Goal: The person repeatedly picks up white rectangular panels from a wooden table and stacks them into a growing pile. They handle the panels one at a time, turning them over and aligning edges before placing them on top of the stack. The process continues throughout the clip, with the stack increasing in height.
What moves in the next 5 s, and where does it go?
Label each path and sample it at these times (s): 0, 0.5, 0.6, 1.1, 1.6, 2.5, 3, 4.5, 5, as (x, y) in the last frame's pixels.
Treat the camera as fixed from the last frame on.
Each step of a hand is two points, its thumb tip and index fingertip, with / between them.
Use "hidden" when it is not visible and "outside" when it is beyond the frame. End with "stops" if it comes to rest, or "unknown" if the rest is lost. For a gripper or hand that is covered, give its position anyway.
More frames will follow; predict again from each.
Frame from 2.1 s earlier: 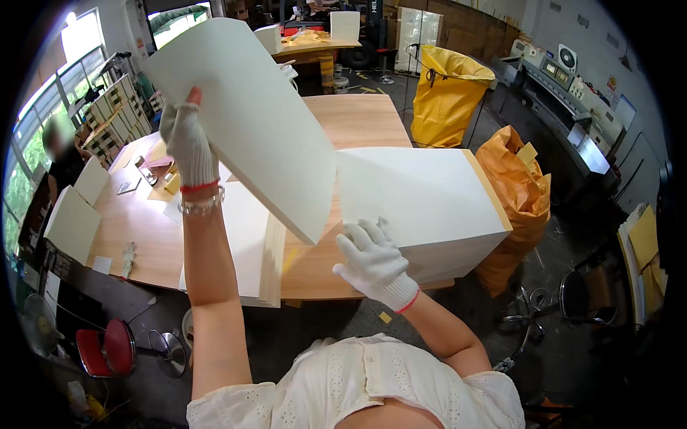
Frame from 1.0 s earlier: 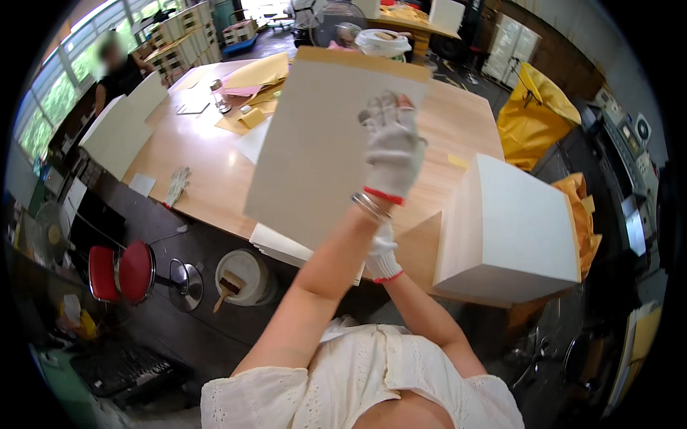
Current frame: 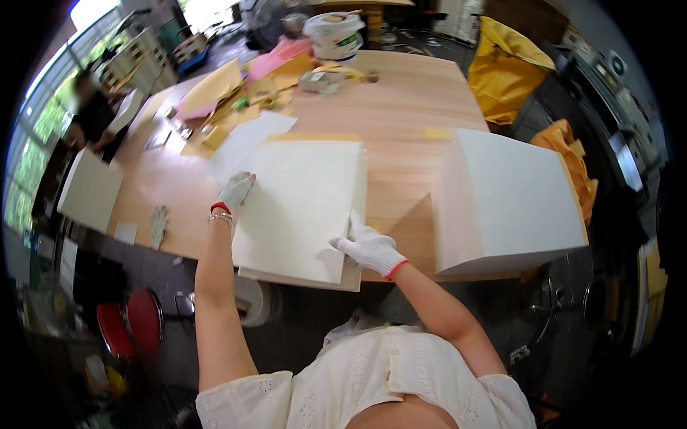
white paper pad with yellow strip: (298, 209) (291, 219) (291, 224) (295, 224) (368, 219) stops
white paper pad with yellow strip: (517, 195) (517, 195) (517, 195) (517, 195) (517, 195) (517, 195) (517, 195) (531, 181) (516, 186)
left hand: (252, 174)/(250, 176) (241, 272)/(239, 250) (239, 271)/(240, 251) (243, 272)/(241, 253) (276, 207)/(273, 188) (318, 96)/(315, 84) (567, 239)/(579, 233) (571, 234)/(587, 213) (571, 223)/(576, 210)
right hand: (333, 242)/(354, 225) (342, 289)/(344, 256) (345, 289)/(345, 257) (344, 289)/(343, 260) (366, 294)/(369, 265) (441, 314)/(448, 295) (495, 307)/(497, 285) (576, 253)/(571, 234) (581, 258)/(575, 239)

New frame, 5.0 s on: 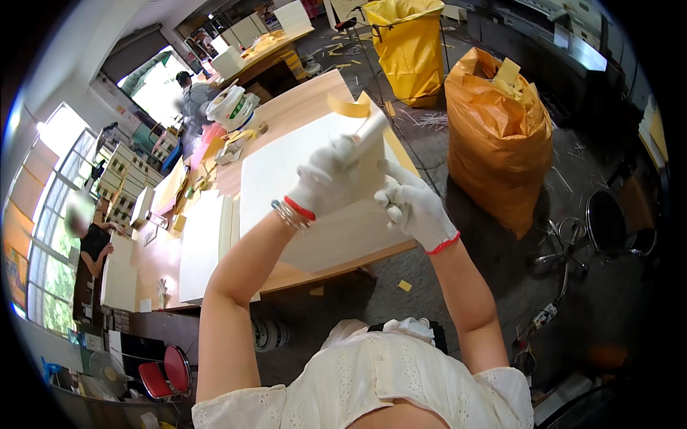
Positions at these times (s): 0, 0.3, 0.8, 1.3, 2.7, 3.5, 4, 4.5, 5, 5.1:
white paper pad with yellow strip: (295, 169) (244, 133) (187, 162) (151, 178) (224, 249) (212, 253) (214, 252) (218, 250) (202, 238) (202, 238)
left hand: (355, 165)/(354, 146) (204, 119)/(205, 117) (131, 175)/(128, 167) (121, 184)/(119, 187) (191, 232)/(192, 230) (199, 304)/(192, 290) (197, 303)/(194, 292) (198, 304)/(195, 291) (222, 239)/(223, 222) (273, 218)/(281, 202)
right hand: (392, 193)/(374, 176) (312, 222)/(305, 188) (260, 257)/(252, 238) (191, 245)/(189, 206) (222, 263)/(243, 257) (236, 296)/(222, 275) (235, 296)/(225, 275) (235, 299)/(227, 278) (281, 296)/(283, 276) (298, 292)/(302, 271)

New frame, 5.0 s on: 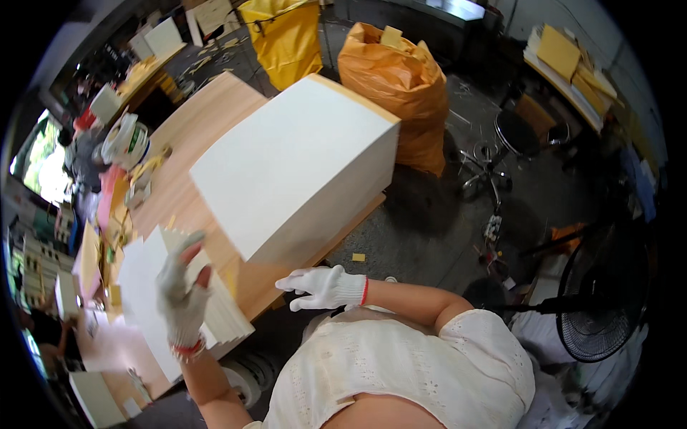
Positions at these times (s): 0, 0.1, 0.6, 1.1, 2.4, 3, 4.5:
white paper pad with yellow strip: (290, 161) (290, 161) (280, 137) (279, 135) (281, 138) (275, 148) (86, 206)
left hand: (203, 270)/(199, 243) (270, 206)/(281, 179) (348, 141)/(356, 128) (351, 143)/(359, 131) (347, 137)/(356, 128) (351, 142)/(344, 121) (65, 254)/(24, 268)
right hand: (294, 306)/(281, 284) (313, 290)/(300, 267) (369, 244)/(356, 224) (373, 248)/(356, 230) (385, 237)/(370, 214) (397, 113)/(383, 115) (156, 284)/(147, 233)

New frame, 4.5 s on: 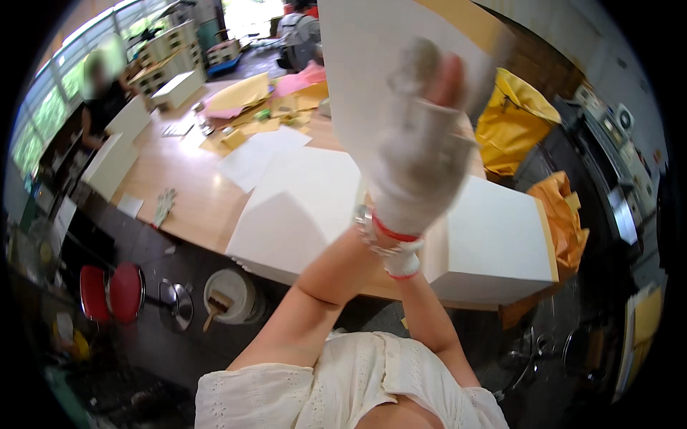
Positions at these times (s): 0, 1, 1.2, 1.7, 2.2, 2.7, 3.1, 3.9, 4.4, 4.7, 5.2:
white paper pad with yellow strip: (397, 97) (301, 204) (297, 207) (297, 208) (299, 209) (317, 206) stops
left hand: (449, 125)/(439, 66) (268, 167)/(266, 174) (265, 170)/(262, 170) (234, 261)/(233, 237) (227, 257)/(230, 241) (229, 232)/(230, 207) (515, 270)/(530, 264) (528, 271)/(533, 264) (525, 272)/(534, 264) (527, 269)/(535, 263) (529, 264)/(541, 252)
right hand: (366, 202)/(401, 170) (328, 234)/(346, 238) (326, 236)/(345, 232) (323, 286)/(329, 253) (322, 285)/(328, 260) (351, 291)/(355, 272) (458, 322)/(456, 322) (501, 330)/(498, 321) (500, 333)/(497, 323) (514, 326)/(514, 310) (558, 279)/(551, 271)

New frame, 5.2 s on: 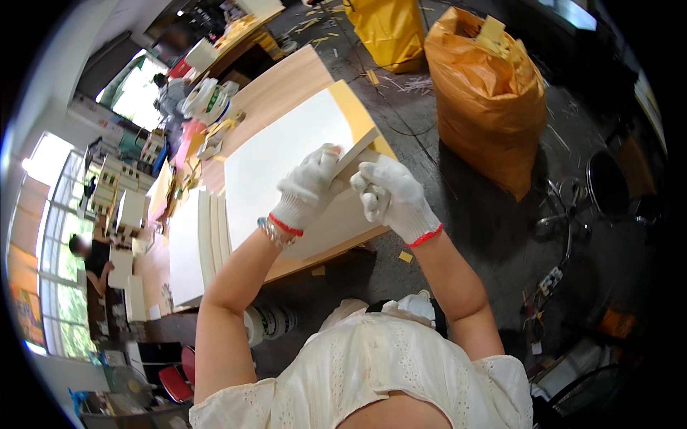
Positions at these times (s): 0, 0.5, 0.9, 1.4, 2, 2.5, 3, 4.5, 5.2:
white paper pad with yellow strip: (284, 161) (161, 165) (157, 173) (135, 192) (190, 257) (200, 253) (188, 260) (182, 265) (183, 263)
left hand: (335, 172)/(334, 148) (127, 187)/(120, 183) (112, 180)/(109, 175) (121, 213)/(98, 214) (173, 229)/(166, 225) (175, 237)/(178, 235) (189, 308)/(184, 295) (193, 306)/(187, 296) (194, 308)/(185, 295)
right hand: (369, 166)/(352, 162) (253, 252)/(244, 235) (252, 260)/(240, 240) (188, 238)/(189, 208) (198, 259)/(209, 253) (204, 266)/(223, 258) (221, 298)/(207, 275) stops

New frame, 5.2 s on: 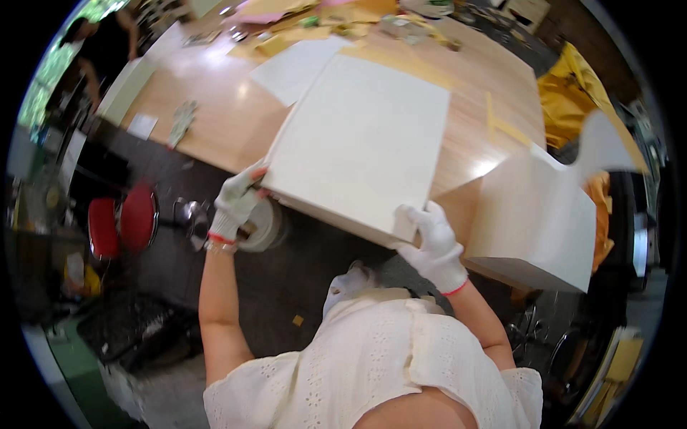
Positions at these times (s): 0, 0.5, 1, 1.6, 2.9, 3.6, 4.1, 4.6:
white paper pad with yellow strip: (363, 142) (367, 133) (404, 131) (404, 131) (404, 131) (404, 131) hidden hidden
white paper pad with yellow strip: (560, 220) (560, 220) (560, 220) (569, 223) (596, 260) (600, 270) (589, 255) (569, 216)
left hand: (264, 192)/(264, 164) (294, 80)/(298, 83) (357, 69)/(376, 56) (384, 48)/(392, 38) (573, 273)/(580, 273) (575, 274)/(585, 271) (587, 240)/(587, 236) (588, 178)/(577, 176)
right hand: (396, 246)/(406, 207) (421, 149)/(426, 151) (471, 189)/(489, 177) (524, 236)/(551, 215) (569, 293)/(567, 283) (542, 301)/(541, 291) (570, 305)/(577, 296) (577, 302)/(584, 287)

